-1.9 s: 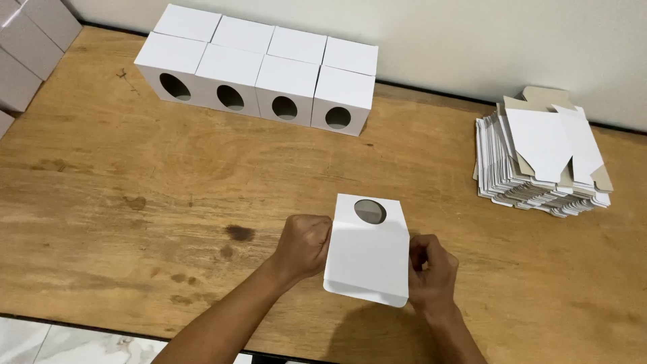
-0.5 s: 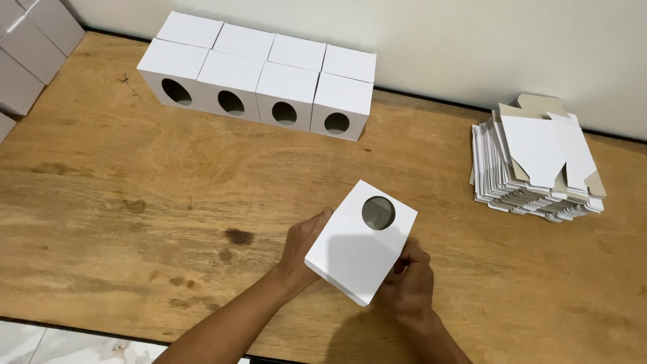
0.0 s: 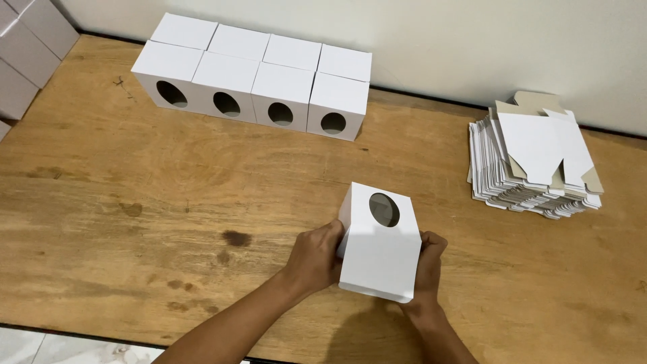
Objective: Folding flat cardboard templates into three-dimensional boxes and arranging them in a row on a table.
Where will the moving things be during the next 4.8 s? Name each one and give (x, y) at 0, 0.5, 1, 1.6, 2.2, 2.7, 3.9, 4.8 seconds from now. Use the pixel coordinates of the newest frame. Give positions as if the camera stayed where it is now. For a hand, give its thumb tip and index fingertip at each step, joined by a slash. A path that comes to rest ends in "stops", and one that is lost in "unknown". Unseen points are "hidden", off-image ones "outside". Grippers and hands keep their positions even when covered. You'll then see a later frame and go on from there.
white box with round window: (378, 235) (382, 239) (377, 236) (376, 236) (380, 239) (384, 248) (384, 244) (381, 251)
left hand: (340, 256)/(336, 242) (344, 259)/(336, 246) (334, 251)/(332, 242) (332, 246)/(333, 240) (357, 262)/(333, 248) (367, 277)/(347, 240) (368, 280)/(375, 239) (364, 288)/(373, 244)
right hand: (419, 242)/(426, 258) (426, 239)/(426, 255) (415, 240)/(424, 254) (419, 235)/(413, 256) (429, 230)/(420, 253) (398, 256)/(429, 227) (393, 264)/(386, 249) (394, 284)/(384, 249)

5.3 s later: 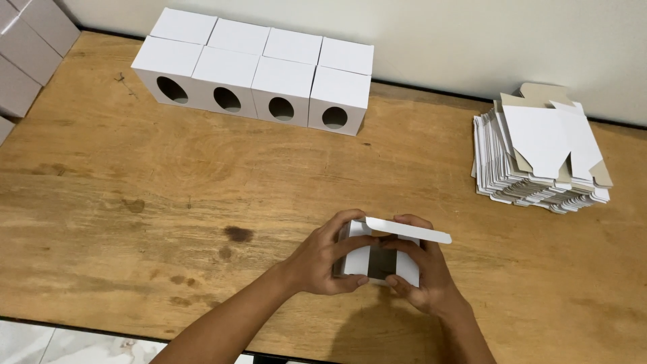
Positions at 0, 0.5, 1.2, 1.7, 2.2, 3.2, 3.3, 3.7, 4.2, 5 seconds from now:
white box with round window: (382, 253) (384, 247) (380, 247) (381, 245) (378, 234) stops
left hand: (368, 280)/(376, 241) (368, 274)/(359, 234) (366, 274)/(362, 240) (368, 277)/(367, 243) (369, 262)/(372, 254) (373, 257)/(376, 250) (373, 256)/(374, 245) (374, 256)/(379, 246) (373, 256)/(379, 248) (371, 254)/(381, 240)
right hand: (388, 277)/(381, 247) (392, 280)/(399, 238) (384, 287)/(397, 255) (386, 270)/(387, 257) (384, 258)/(382, 246) (381, 254)/(382, 246) (382, 254)/(382, 246) (386, 255)/(383, 247) (385, 251)/(382, 247) (405, 251)/(385, 244)

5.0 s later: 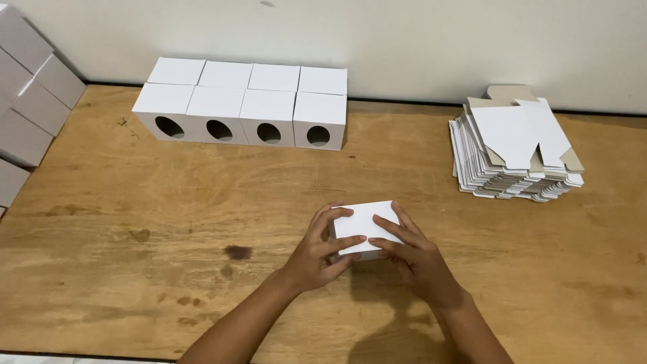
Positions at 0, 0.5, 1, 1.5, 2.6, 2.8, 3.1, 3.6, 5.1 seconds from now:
white box with round window: (365, 231) (362, 206) (371, 202) (372, 204) (377, 204) (376, 205) (386, 203) (368, 200) (351, 196)
left hand: (359, 254)/(364, 239) (352, 228)/(356, 211) (358, 226)/(359, 201) (362, 233)/(361, 201) (350, 245)/(362, 218) (354, 252)/(364, 224) (351, 248)/(347, 216) (340, 237)/(341, 223) (322, 217)/(325, 193)
right hand: (391, 249)/(369, 243) (381, 225)/(368, 208) (390, 222)/(377, 204) (394, 222)/(386, 206) (400, 224)/(387, 211) (406, 221)/(389, 211) (420, 211)/(408, 204) (404, 217)/(388, 211) (376, 224)/(378, 196)

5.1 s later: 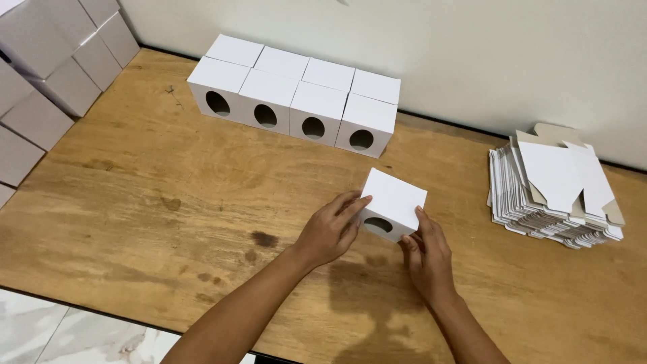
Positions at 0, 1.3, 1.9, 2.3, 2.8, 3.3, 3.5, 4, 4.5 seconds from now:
white box with round window: (391, 205) (439, 159) (425, 117) (422, 109) (422, 108) (421, 107) (419, 107) (405, 101) (396, 96)
white box with round window: (235, 51) (235, 51) (235, 51) (235, 51) (235, 51) (235, 51) (235, 49) (220, 46) (211, 44)
white box with round window: (282, 63) (282, 63) (282, 63) (282, 63) (282, 63) (282, 63) (281, 62) (265, 58) (255, 56)
white box with round window: (329, 75) (329, 75) (329, 75) (329, 75) (329, 75) (329, 75) (328, 73) (312, 69) (301, 67)
white box with round window: (375, 87) (375, 87) (375, 87) (375, 87) (375, 87) (375, 87) (374, 85) (357, 81) (346, 79)
left hand: (360, 220)/(370, 197) (420, 203)/(420, 156) (437, 173)/(425, 147) (429, 165)/(422, 140) (428, 166)/(419, 139) (430, 165)/(419, 142) (428, 166)/(418, 143) (427, 166)/(415, 141) (419, 167)/(408, 139)
right hand: (408, 238)/(418, 210) (448, 184)/(459, 159) (442, 137)/(448, 115) (437, 129)/(443, 107) (435, 128)/(442, 106) (435, 128)/(443, 106) (432, 127)/(440, 104) (417, 126)/(422, 100) (407, 125)/(413, 98)

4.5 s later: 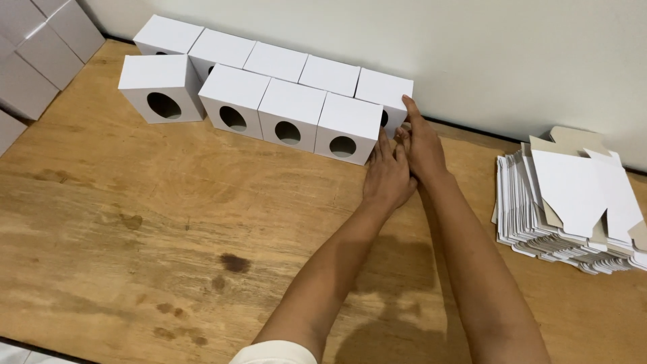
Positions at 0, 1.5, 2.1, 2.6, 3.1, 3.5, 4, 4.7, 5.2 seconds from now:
white box with round window: (234, 101) (234, 101) (234, 101) (225, 95) (220, 93) (219, 94) (210, 92) (204, 91) (205, 94)
white box with round window: (290, 114) (290, 114) (290, 114) (280, 109) (275, 107) (275, 107) (266, 106) (259, 106) (259, 109)
white box with round window: (348, 128) (348, 128) (344, 123) (336, 123) (332, 122) (332, 121) (324, 121) (318, 121) (317, 123)
left hand: (411, 178)/(400, 145) (237, 169)/(236, 168) (150, 107)/(129, 104) (145, 108)/(126, 94) (150, 109)/(122, 91) (172, 108)/(133, 103) (167, 102)/(132, 96) (171, 108)/(158, 102) (172, 109)/(159, 102)
right hand: (399, 129)/(405, 98) (351, 172)/(367, 136) (345, 168)/(363, 135) (342, 172)/(355, 139) (342, 176)/(353, 143) (344, 177)/(355, 143) (342, 175)/(346, 144) stops

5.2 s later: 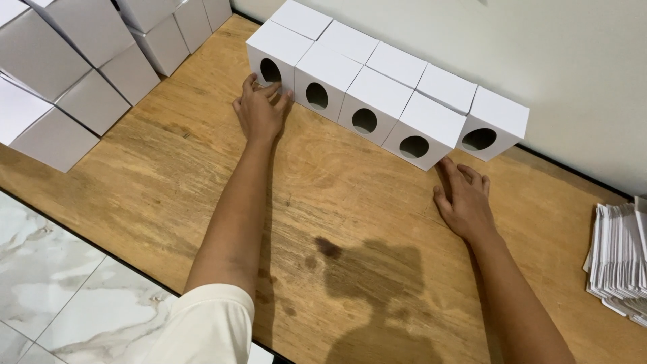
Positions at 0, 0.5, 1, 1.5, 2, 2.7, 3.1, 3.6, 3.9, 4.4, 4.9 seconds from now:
left hand: (290, 92)/(279, 82) (289, 91)/(280, 83) (290, 104)/(280, 101) (300, 102)/(294, 95) (298, 104)/(291, 97) (302, 114)/(296, 116) (401, 218)/(385, 230) outside outside outside outside/(592, 135)
right hand: (437, 187)/(444, 159) (438, 186)/(444, 158) (439, 188)/(439, 168) (437, 188)/(432, 162) (437, 188)/(432, 161) (449, 196)/(453, 175) (511, 244)/(512, 232) outside outside outside outside

